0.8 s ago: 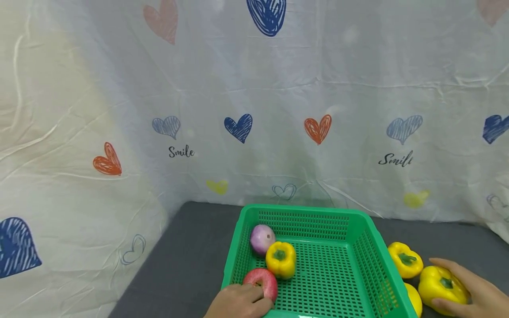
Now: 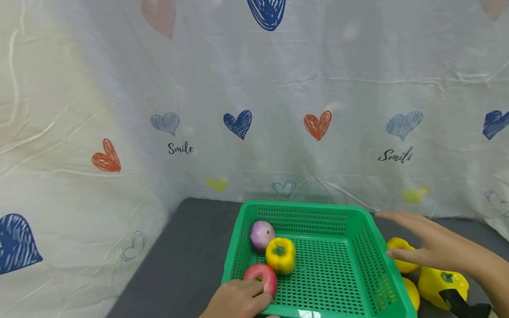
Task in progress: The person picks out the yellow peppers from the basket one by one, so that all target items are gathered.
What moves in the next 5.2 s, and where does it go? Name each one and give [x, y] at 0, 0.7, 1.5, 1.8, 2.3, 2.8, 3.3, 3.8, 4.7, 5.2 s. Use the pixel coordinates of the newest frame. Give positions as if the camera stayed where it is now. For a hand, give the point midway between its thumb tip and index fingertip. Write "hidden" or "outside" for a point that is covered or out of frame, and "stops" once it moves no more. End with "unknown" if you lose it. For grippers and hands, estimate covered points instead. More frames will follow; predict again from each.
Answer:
yellow bell pepper: [281, 255] [281, 255] [281, 255] [281, 255] [281, 255] [281, 255] [281, 256] [287, 260] [297, 263] [308, 262]
right hand: [379, 235] [323, 234] [282, 255] [277, 257] [274, 256] [272, 256] [274, 260] [282, 264] [292, 268] [302, 267]

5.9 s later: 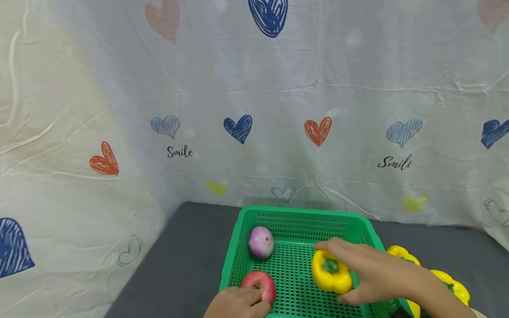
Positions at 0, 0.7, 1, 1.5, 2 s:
yellow bell pepper: [332, 271] [372, 252] [400, 245] [433, 242] [443, 248]
right hand: [324, 276] [360, 254] [389, 243] [421, 238] [436, 241]

